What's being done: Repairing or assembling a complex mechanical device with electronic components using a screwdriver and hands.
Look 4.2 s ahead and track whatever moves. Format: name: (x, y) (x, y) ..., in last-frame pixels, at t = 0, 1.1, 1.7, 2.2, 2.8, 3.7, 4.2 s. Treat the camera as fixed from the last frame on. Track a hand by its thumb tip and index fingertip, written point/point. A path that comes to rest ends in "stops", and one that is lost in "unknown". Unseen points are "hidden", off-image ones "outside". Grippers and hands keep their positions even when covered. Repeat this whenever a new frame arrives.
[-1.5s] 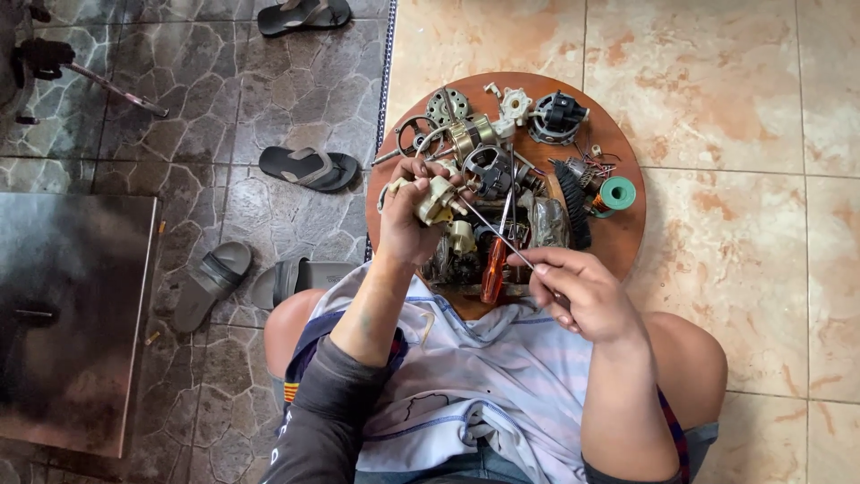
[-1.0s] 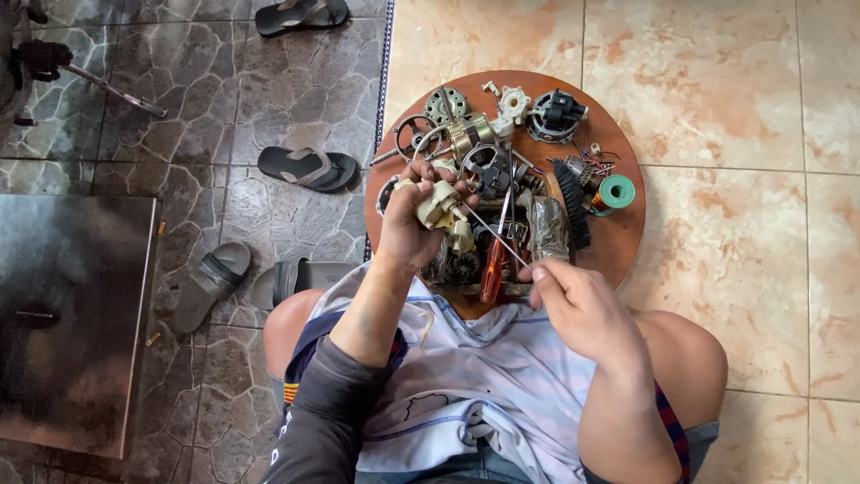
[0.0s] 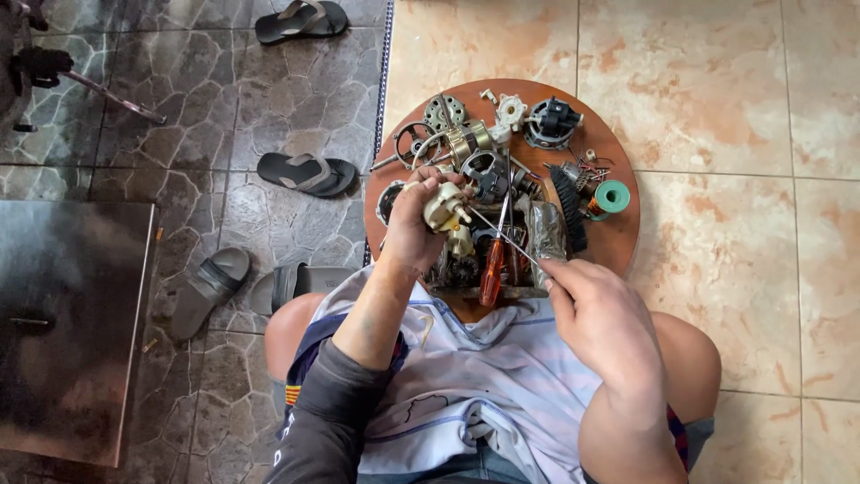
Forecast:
cream plastic gearbox: (445, 207) (453, 201) (454, 202) (468, 199) (470, 207) (463, 194) (498, 226)
thin silver-shaft screwdriver: (528, 257) (519, 250) (521, 264) (538, 257) (536, 258) (537, 253) (565, 242)
left hand: (433, 181)/(438, 177) (445, 183)/(439, 169) (454, 186)/(445, 172) (483, 191)/(467, 170) (488, 231)/(458, 181) (475, 218)/(447, 169) (516, 255)/(487, 201)
right hand: (553, 282)/(540, 267) (536, 270)/(518, 252) (536, 276)/(525, 253) (547, 264)/(537, 248) (543, 267)/(533, 252) (548, 261)/(538, 248) (536, 238)/(529, 249)

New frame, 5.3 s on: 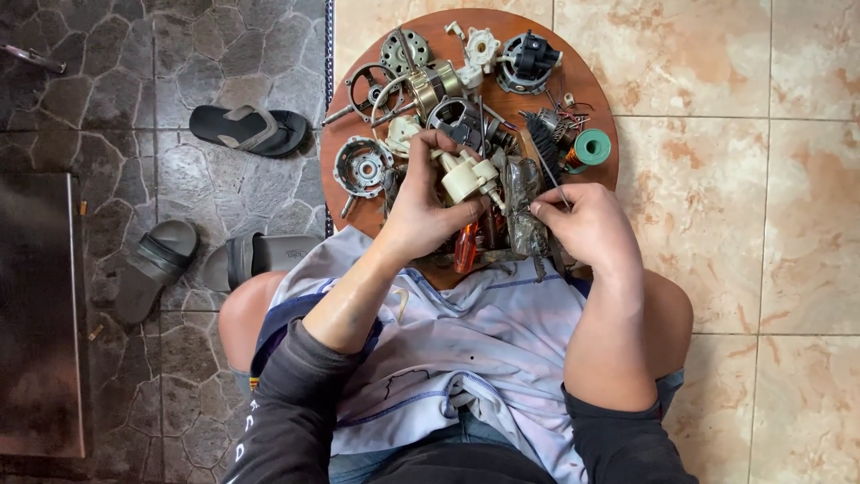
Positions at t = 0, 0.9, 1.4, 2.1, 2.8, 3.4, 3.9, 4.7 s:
cream plastic gearbox: (468, 176) (439, 154) (415, 154) (411, 163) (402, 159) (399, 157) (394, 159) (385, 156)
thin silver-shaft screwdriver: (563, 199) (546, 173) (521, 197) (497, 206) (482, 206) (484, 213) (485, 206) (464, 209)
left hand: (486, 201)/(453, 150) (420, 158)/(425, 118) (399, 133)/(409, 125) (395, 130)/(398, 131) (400, 133)/(390, 132) (394, 121)/(386, 129) (387, 126)/(376, 129) (380, 126)/(372, 131)
right hand: (543, 211)/(539, 207) (551, 195)/(523, 183) (539, 229)/(514, 187) (538, 243)/(509, 209) (510, 234)/(486, 209) (509, 236)/(480, 209) (513, 212)/(491, 212) (465, 218)/(489, 249)

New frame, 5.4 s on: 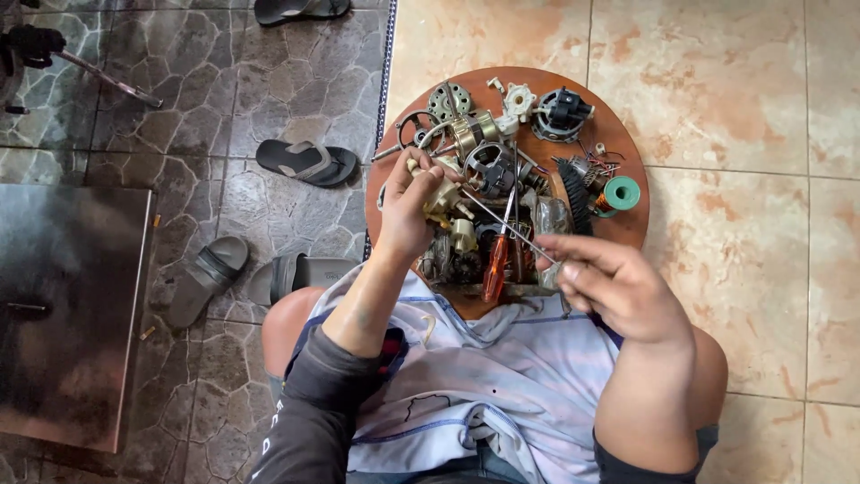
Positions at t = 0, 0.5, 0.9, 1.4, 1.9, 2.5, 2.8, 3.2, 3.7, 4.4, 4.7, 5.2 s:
cream plastic gearbox: (441, 196) (432, 193) (426, 191) (422, 185) (424, 187) (430, 185) (436, 191) (442, 198) (440, 197) (442, 195) (436, 190) (429, 188)
thin silver-shaft screwdriver: (524, 241) (514, 239) (508, 241) (491, 241) (492, 238) (497, 228) (473, 232) stops
black screwdriver: hidden hidden hidden hidden hidden hidden hidden hidden hidden (511, 210) (520, 243) (519, 249)
left hand: (438, 167)/(431, 169) (432, 164)/(424, 168) (425, 163)/(415, 165) (425, 164)/(414, 164) (425, 168)/(416, 168) (424, 154)/(417, 164) (432, 159)/(425, 163) (444, 166)/(441, 169) (440, 165)/(437, 170) (442, 165)/(442, 168) (438, 158)/(436, 162) (425, 152)/(426, 161)
right hand: (567, 273)/(540, 242) (550, 269)/(526, 257) (536, 247)/(512, 250) (500, 244)/(517, 290) (496, 248)/(520, 278) (505, 278)/(500, 234) (489, 264)/(489, 233) (477, 250)/(497, 234) (478, 248)/(504, 227) (488, 247)/(502, 219) (535, 258)/(517, 221) (553, 276)/(527, 245)

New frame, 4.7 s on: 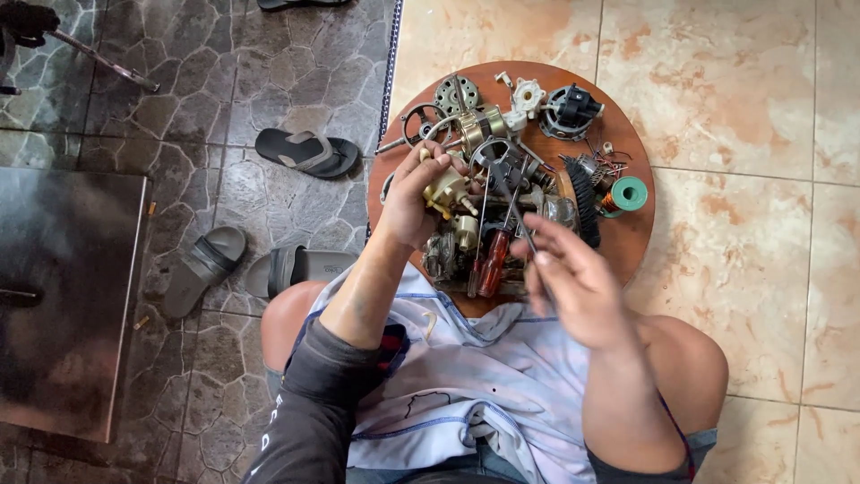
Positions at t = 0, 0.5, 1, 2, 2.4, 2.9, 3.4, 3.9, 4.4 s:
cream plastic gearbox: (445, 186) (437, 184) (436, 184) (435, 183) (430, 179) (434, 179) (439, 183) (432, 179) (427, 177)
left hand: (448, 153)/(445, 157) (434, 147)/(435, 156) (435, 147)/(434, 157) (432, 147)/(431, 155) (429, 151)/(420, 157) (435, 154)/(426, 160) (443, 157)/(436, 161) (426, 149)/(419, 158) (422, 146)/(412, 153)
right hand: (544, 259)/(526, 220) (562, 277)/(537, 245) (561, 277)/(534, 247) (563, 276)/(535, 246) (552, 257)/(518, 242) (526, 267)/(502, 238) (530, 275)/(513, 242) (574, 247)/(553, 229) (568, 259)/(541, 227)

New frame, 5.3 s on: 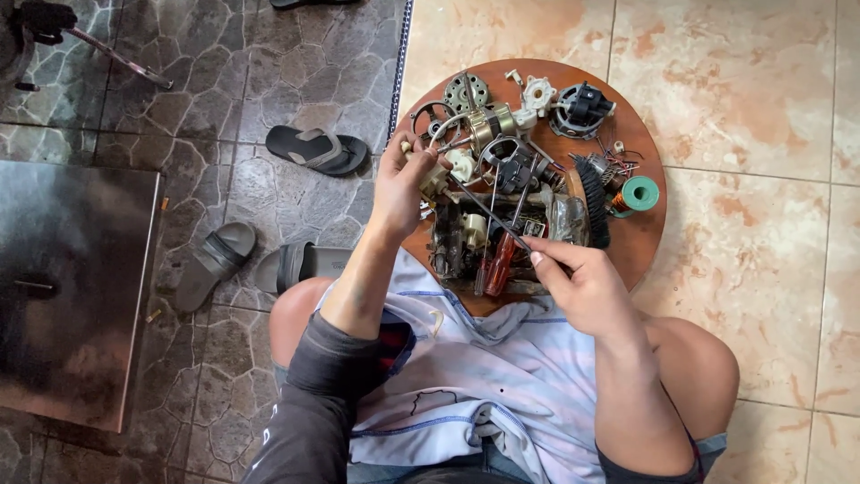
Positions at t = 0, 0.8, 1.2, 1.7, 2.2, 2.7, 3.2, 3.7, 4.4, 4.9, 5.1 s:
cream plastic gearbox: (430, 176) (441, 175) (448, 181) (455, 185) (450, 184) stops
black screwdriver: (517, 239) (569, 211) (495, 235) (489, 227) stops
red-handled flat screwdriver: (509, 239) (509, 239) (509, 239) (515, 224) (523, 228) (550, 224) (529, 262) stops
left hand: (432, 148)/(423, 153) (433, 143)/(430, 153) (441, 145)/(443, 156) (453, 149)/(451, 159) (448, 146)/(450, 155) (446, 147)/(449, 155) (439, 147)/(443, 152) (440, 147)/(444, 154) (443, 148)/(442, 157) (447, 155)/(443, 163) (448, 157)/(443, 164)
right hand: (538, 253)/(523, 235) (571, 274)/(569, 220) (475, 272)/(493, 238) (504, 245)/(514, 225) (513, 255)/(525, 228) (550, 262)/(563, 221) (555, 295)/(535, 252) (550, 295)/(532, 253) (551, 295)/(533, 251) (525, 274)/(519, 245) (525, 282)/(522, 253)

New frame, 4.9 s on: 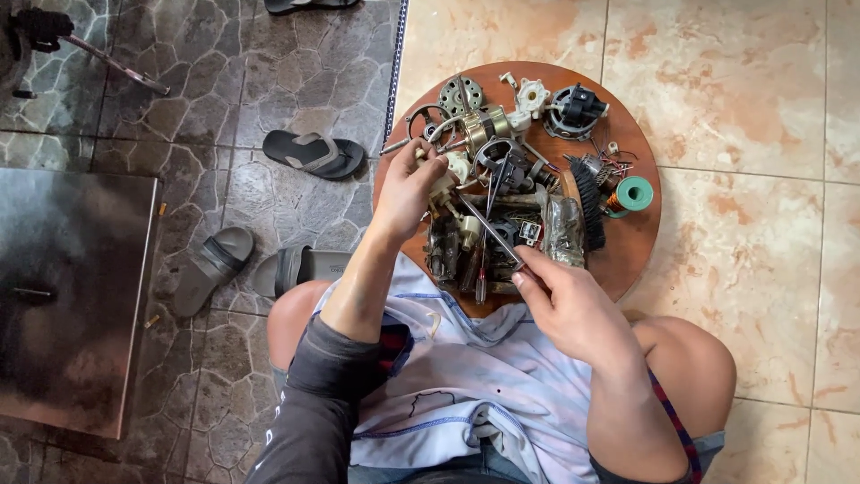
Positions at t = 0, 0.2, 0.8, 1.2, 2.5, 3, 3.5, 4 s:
red-handled flat screwdriver: (520, 261) (517, 259) (520, 243) (510, 248) (514, 229) stops
left hand: (440, 159)/(437, 167) (442, 160)/(437, 167) (422, 145)/(421, 156) (425, 146)/(421, 155) (440, 145)/(446, 158) (439, 145)/(460, 161) (443, 145)/(466, 163) (446, 147)/(470, 165)
right hand: (519, 276)/(513, 247) (519, 284)/(516, 255) (546, 269)/(523, 236) (523, 270)/(511, 236) (475, 252)/(475, 237) (472, 243)/(476, 231) (468, 238)/(475, 230) (471, 232)/(477, 229)

